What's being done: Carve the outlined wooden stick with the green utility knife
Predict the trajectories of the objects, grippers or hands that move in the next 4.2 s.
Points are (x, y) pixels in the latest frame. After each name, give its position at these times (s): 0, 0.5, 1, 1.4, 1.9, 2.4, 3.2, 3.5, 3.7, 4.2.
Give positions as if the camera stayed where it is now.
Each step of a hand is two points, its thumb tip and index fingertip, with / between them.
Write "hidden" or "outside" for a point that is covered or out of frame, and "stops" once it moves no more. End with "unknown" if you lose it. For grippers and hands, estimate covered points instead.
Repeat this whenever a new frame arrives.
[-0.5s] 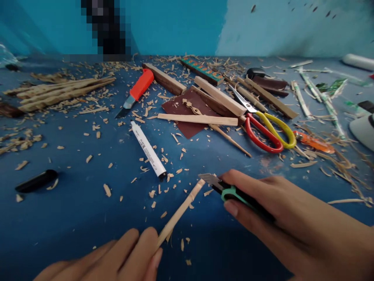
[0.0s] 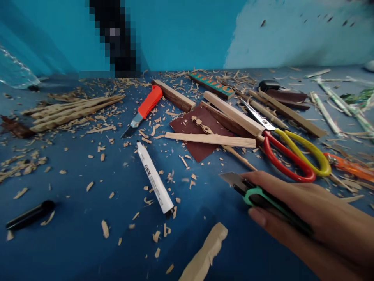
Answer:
outlined wooden stick: hidden (195, 264) hidden hidden hidden hidden hidden hidden hidden outside
green and black utility knife: (275, 272) outside hidden hidden hidden hidden hidden hidden hidden hidden

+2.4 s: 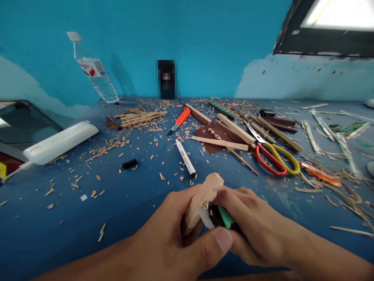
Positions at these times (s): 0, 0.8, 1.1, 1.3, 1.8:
outlined wooden stick: (195, 209) (191, 208) (191, 200) (191, 198) (203, 185)
green and black utility knife: (223, 217) (216, 206) (213, 198) (212, 193) (275, 196)
left hand: (258, 237)/(252, 225) (230, 217)/(215, 223) (218, 204)/(206, 215) (215, 188)/(203, 210) (210, 188)/(205, 187)
right hand: (218, 239)/(210, 218) (206, 203)/(206, 203) (203, 199)/(207, 195) (205, 194)/(209, 188) (252, 180)/(248, 178)

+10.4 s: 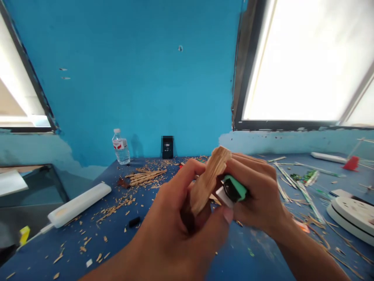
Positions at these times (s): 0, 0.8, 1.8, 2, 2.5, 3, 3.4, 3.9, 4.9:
outlined wooden stick: (202, 190) (203, 188) (195, 175) (197, 180) (197, 171) (194, 172) (194, 174) (199, 180) (184, 172)
green and black utility knife: (233, 190) (228, 192) (209, 168) (211, 169) (230, 165) (233, 165) (225, 172) (218, 179) (218, 178)
left hand: (240, 220)/(223, 199) (236, 206)/(205, 208) (221, 177)/(208, 181) (224, 179)/(208, 177) (219, 193)/(205, 179) (225, 197)/(207, 180) (226, 198)/(206, 191) (217, 201)/(201, 197) (199, 179)/(193, 191)
right hand: (216, 185)/(223, 190) (211, 203)/(221, 195) (204, 166)/(211, 170) (201, 162)/(211, 170) (203, 166)/(209, 169) (202, 164)/(207, 169) (204, 176)/(220, 184) (204, 185)/(210, 194) (208, 196)/(203, 175)

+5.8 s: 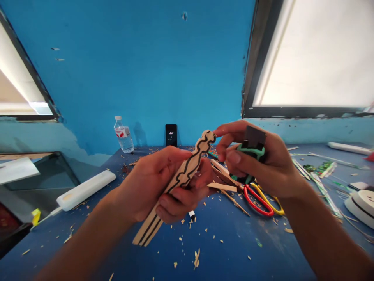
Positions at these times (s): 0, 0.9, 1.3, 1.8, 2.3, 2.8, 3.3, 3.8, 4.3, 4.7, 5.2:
outlined wooden stick: (178, 181) (159, 97) (200, 88) (221, 114) (219, 116) (221, 111) (219, 116) (214, 149) (188, 175) (184, 208) (189, 221)
green and black utility knife: (250, 154) (247, 162) (234, 162) (235, 163) (259, 145) (238, 166) (233, 165) (271, 156) (254, 229) (243, 214) (224, 197)
left hand: (199, 152)/(195, 184) (206, 143)/(212, 153) (203, 143)/(206, 174) (225, 157)/(225, 186) (223, 156)/(227, 183) (229, 160)/(239, 190) (225, 156)/(236, 181) (221, 182)/(232, 204) (226, 216)/(223, 221) (167, 200)/(170, 202) (200, 221)/(199, 226)
right hand: (225, 155)/(216, 136) (200, 165)/(226, 156) (214, 153)/(227, 165) (220, 156)/(236, 166) (233, 138)/(253, 148) (229, 163)/(245, 168) (223, 156)/(233, 168) (246, 149)/(258, 160) (222, 227)/(221, 219) (223, 224)/(225, 224) (211, 201)/(214, 193)

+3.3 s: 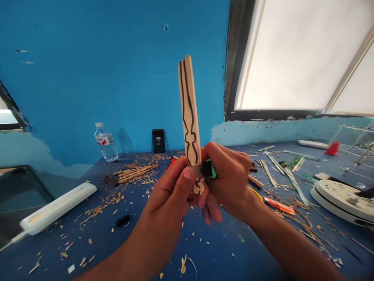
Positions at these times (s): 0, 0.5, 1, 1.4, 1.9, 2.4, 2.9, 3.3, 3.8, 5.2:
outlined wooden stick: (191, 126) (190, 156) (169, 182) (168, 216) (174, 228) (174, 222) (179, 220) (181, 219) (182, 217) (177, 224)
green and black utility knife: (209, 169) (243, 158) (230, 229) (224, 215) (208, 200) (195, 225) (194, 232) (195, 231) (195, 229) (207, 215)
left hand: (197, 163)/(206, 186) (197, 187)/(206, 207) (203, 219)/(201, 225) (150, 209)/(153, 211) (185, 227)/(185, 232) (188, 234)/(186, 223) (187, 228)/(187, 220) (187, 224)/(188, 216) (189, 226)/(190, 226) (193, 227)/(186, 228)
right hand: (201, 161)/(208, 173) (222, 153)/(232, 163) (202, 230)/(201, 222) (206, 227)/(209, 227) (197, 205)/(199, 197) (191, 232)/(192, 220) (193, 234)/(191, 220) (194, 234)/(193, 221) (194, 230)/(196, 220) (199, 220)/(200, 209)

